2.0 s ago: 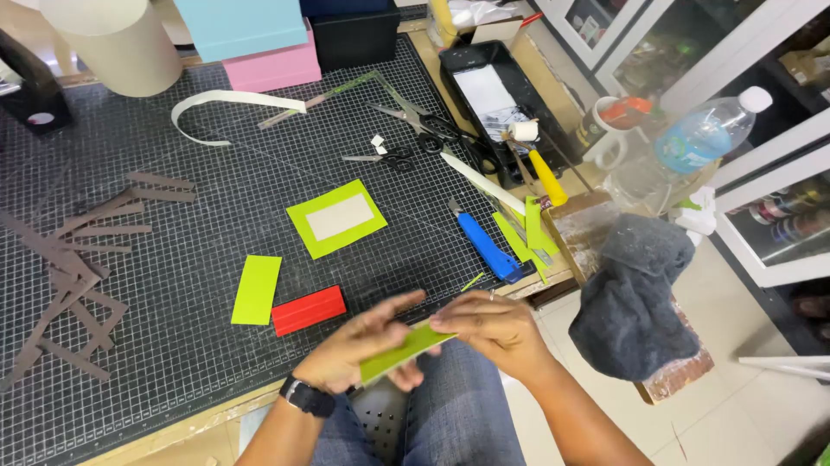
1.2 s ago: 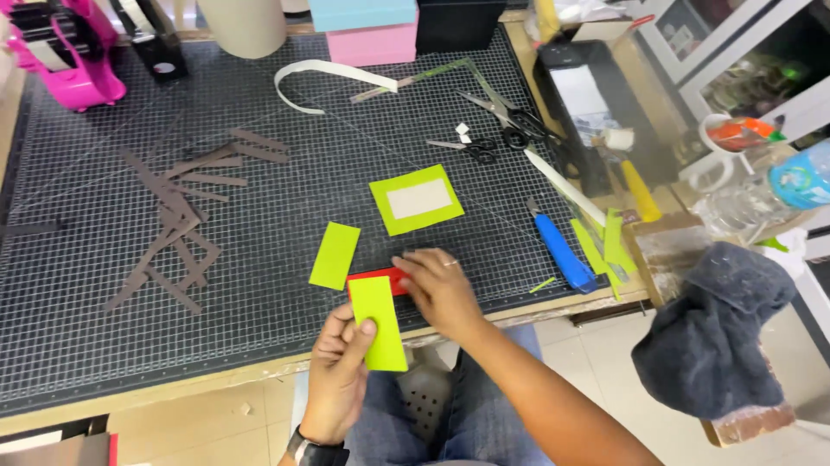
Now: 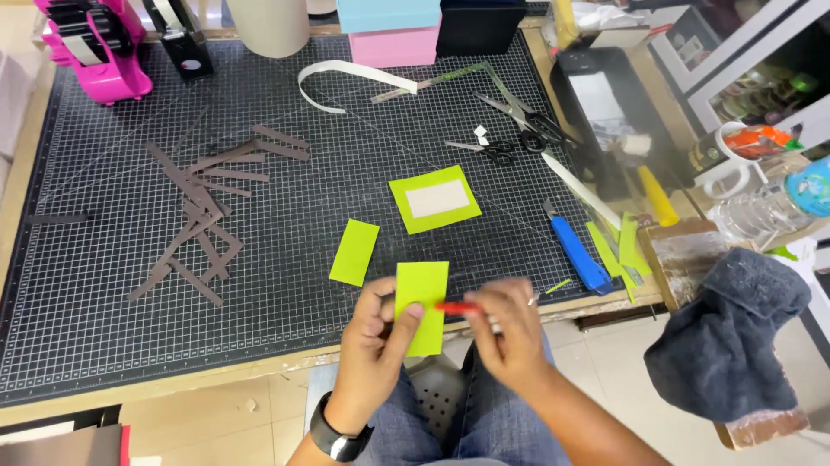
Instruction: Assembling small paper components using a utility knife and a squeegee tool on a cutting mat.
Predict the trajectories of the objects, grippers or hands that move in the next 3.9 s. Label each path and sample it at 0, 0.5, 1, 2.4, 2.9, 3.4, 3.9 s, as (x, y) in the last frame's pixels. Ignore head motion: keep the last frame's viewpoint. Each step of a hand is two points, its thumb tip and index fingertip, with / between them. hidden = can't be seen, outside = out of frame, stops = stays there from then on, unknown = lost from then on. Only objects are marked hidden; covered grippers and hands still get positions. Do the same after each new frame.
lime green covered card: (420, 308) (407, 294) (429, 320) (432, 361) (412, 300) (401, 306) (399, 302)
red plastic squeegee: (458, 308) (449, 339) (474, 261) (493, 326) (463, 393) (474, 317) (457, 306)
left hand: (417, 310)/(411, 284) (404, 295)/(397, 269) (426, 318)/(422, 294) (430, 351)/(449, 327) (405, 300)/(401, 285) (419, 312)/(424, 291) (413, 305)/(418, 282)
right hand: (472, 312)/(468, 297) (468, 341)/(457, 325) (485, 266)/(484, 250) (501, 323)/(489, 308) (443, 338)/(441, 347) (475, 290)/(459, 277) (464, 314)/(464, 298)

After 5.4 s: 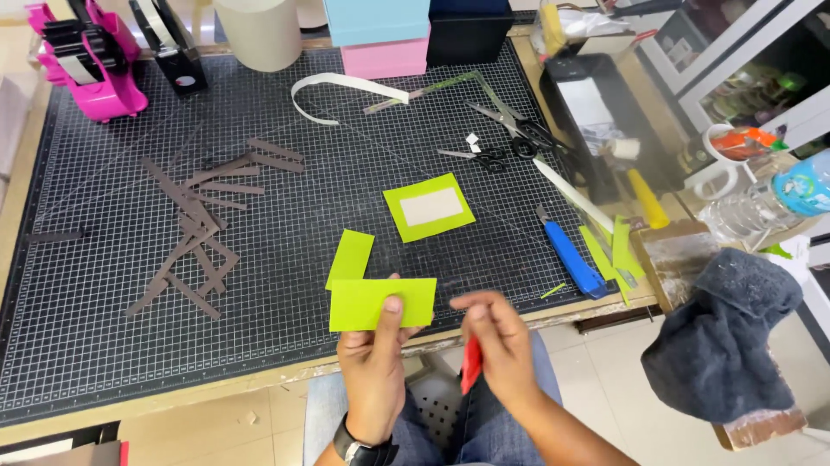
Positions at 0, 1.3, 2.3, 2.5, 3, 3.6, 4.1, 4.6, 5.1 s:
lime green covered card: (381, 304) (409, 319) (390, 307) (405, 321) (414, 334) (326, 266) (342, 262) stops
red plastic squeegee: (471, 362) (449, 298) (442, 359) (443, 304) (455, 268) (481, 269) (471, 278) (422, 277) (422, 277)
green paper with white card on it: (429, 207) (429, 207) (429, 207) (429, 207) (429, 207) (429, 207) (429, 204) (465, 209) (511, 237)
blue utility knife: (571, 255) (571, 255) (571, 255) (571, 255) (571, 255) (571, 255) (571, 255) (571, 255) (589, 238)
left hand: (392, 305)/(388, 278) (409, 302)/(422, 291) (386, 292)/(396, 289) (404, 306)/(416, 296) (414, 319)/(426, 313) (325, 264)/(301, 244) (412, 216)/(377, 182) (435, 198)/(430, 184) (502, 230)/(511, 210)
right hand: (475, 309)/(454, 306) (458, 301)/(456, 284) (459, 353)/(453, 339) (454, 306)/(451, 291) (461, 275)/(459, 257) (477, 279)/(490, 254) (465, 289)/(469, 262) (488, 266)/(494, 249) (588, 255)/(598, 238)

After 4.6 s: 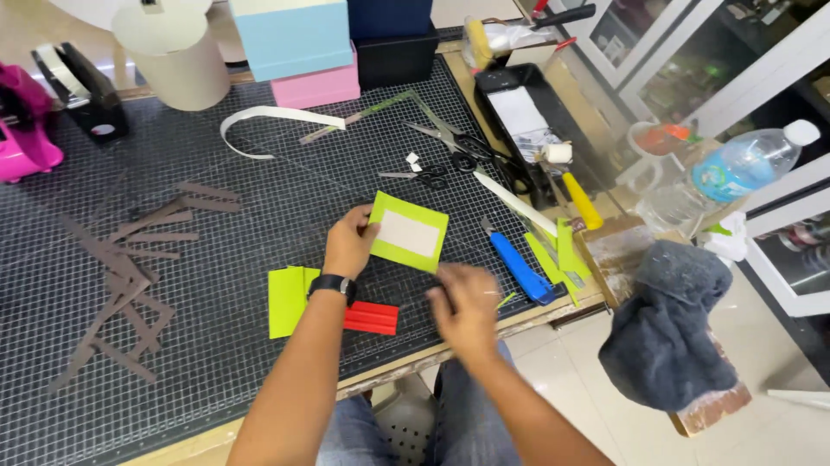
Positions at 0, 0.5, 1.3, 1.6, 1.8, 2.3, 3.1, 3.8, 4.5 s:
green paper with white card on it: (407, 233) (457, 255) (460, 266) (458, 269) (455, 254) (467, 245) stops
blue utility knife: (517, 264) (531, 247) (509, 274) (495, 271) (491, 260) (497, 250) (498, 251) (495, 250) (503, 269)
left hand: (379, 224)/(373, 210) (449, 248)/(455, 228) (461, 282)/(476, 276) (461, 287)/(459, 253) (461, 269)/(456, 238) (476, 267)/(469, 235) stops
right hand: (432, 290)/(436, 272) (532, 264)/(540, 245) (509, 292)/(511, 257) (498, 289)/(496, 256) (496, 281)/(495, 249) (501, 271)/(501, 240) (500, 274)/(499, 243) (497, 275)/(494, 244) (506, 297)/(502, 265)

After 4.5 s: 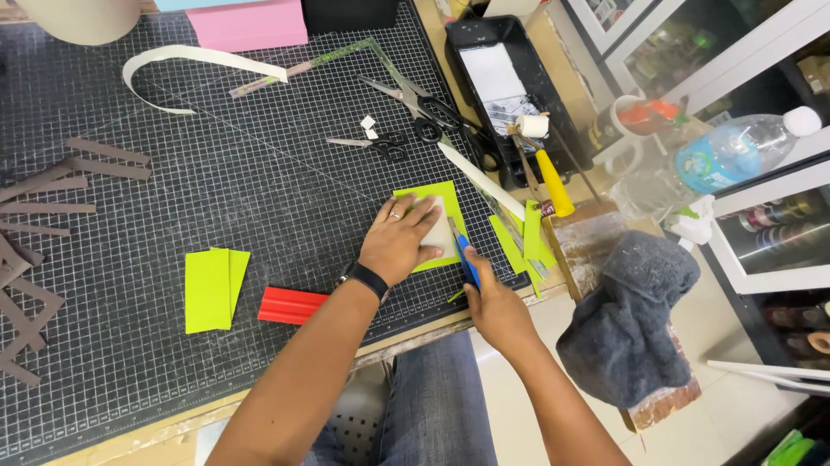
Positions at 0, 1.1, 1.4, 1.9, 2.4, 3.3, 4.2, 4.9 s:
blue utility knife: (467, 259) (482, 310) (505, 325) (495, 269) (482, 263) (488, 284) (507, 321) (470, 244)
left hand: (443, 252)/(438, 212) (441, 251)/(440, 208) (411, 228)/(455, 226) (453, 251)/(451, 231) (454, 246)/(452, 228) (455, 244)/(451, 225) (439, 241)/(463, 251) (444, 254)/(441, 219)
right hand: (468, 288)/(467, 252) (484, 343)/(484, 299) (502, 353)/(507, 309) (492, 288)/(497, 252) (479, 284)/(482, 248) (488, 309)/(484, 272) (501, 346)/(507, 302) (466, 265)/(471, 228)

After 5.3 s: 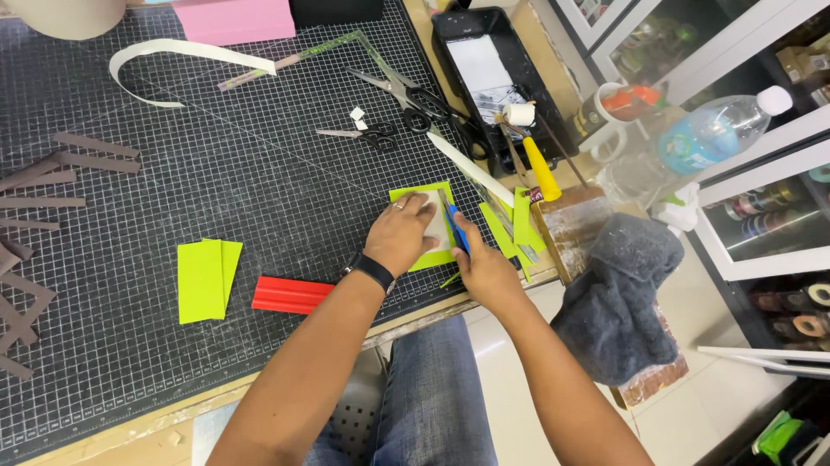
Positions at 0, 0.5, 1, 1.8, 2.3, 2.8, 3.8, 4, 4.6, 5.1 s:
blue utility knife: (458, 230) (461, 246) (469, 274) (479, 311) (499, 306) (480, 277) (467, 261) (471, 271) (481, 300) (499, 302)
left hand: (436, 243)/(431, 209) (435, 243)/(431, 208) (436, 241)/(431, 207) (434, 245)/(432, 207) (448, 235)/(434, 198) (437, 244)/(444, 228) (441, 241)/(442, 228) (440, 242)/(441, 229) (441, 241)/(442, 227) (434, 248)/(436, 218)
right hand: (455, 251)/(456, 218) (463, 270)/(461, 239) (471, 302)/(468, 270) (481, 344)/(480, 300) (492, 331)/(503, 286) (475, 300)/(480, 258) (468, 285)/(466, 252) (471, 298)/(468, 262) (484, 334)/(479, 292) (495, 327)/(490, 287)

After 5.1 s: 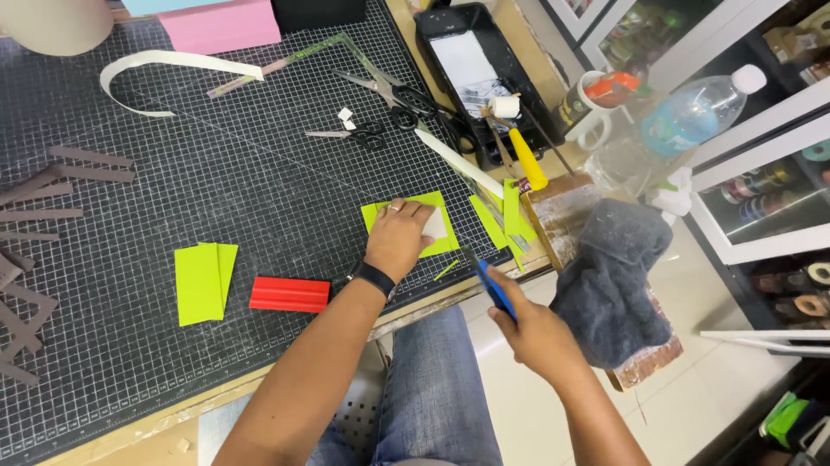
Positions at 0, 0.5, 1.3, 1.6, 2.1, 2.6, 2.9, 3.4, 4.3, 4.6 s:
blue utility knife: (495, 289) (490, 251) (463, 249) (459, 252) (485, 267) (451, 287) (494, 266) (499, 252) (451, 241) (446, 242)
narrow green paper offcut: hidden (459, 219) (451, 218) (462, 225) (481, 238) (439, 232) (439, 232) (464, 213) stops
left hand: (431, 240)/(431, 211) (430, 240)/(433, 220) (430, 239)/(432, 223) (431, 239)/(432, 222) (419, 224)/(433, 216) (411, 230)/(418, 213) (412, 234)/(412, 211) (409, 236)/(395, 206) (425, 240)/(421, 215) (425, 246)/(419, 218)
right hand: (492, 312)/(486, 275) (486, 278)/(491, 236) (461, 274)/(463, 233) (459, 279)/(458, 237) (480, 290)/(483, 248) (465, 319)/(447, 283) (490, 292)/(490, 250) (488, 271)/(497, 235) (447, 259)/(452, 221) (444, 266)/(447, 226)

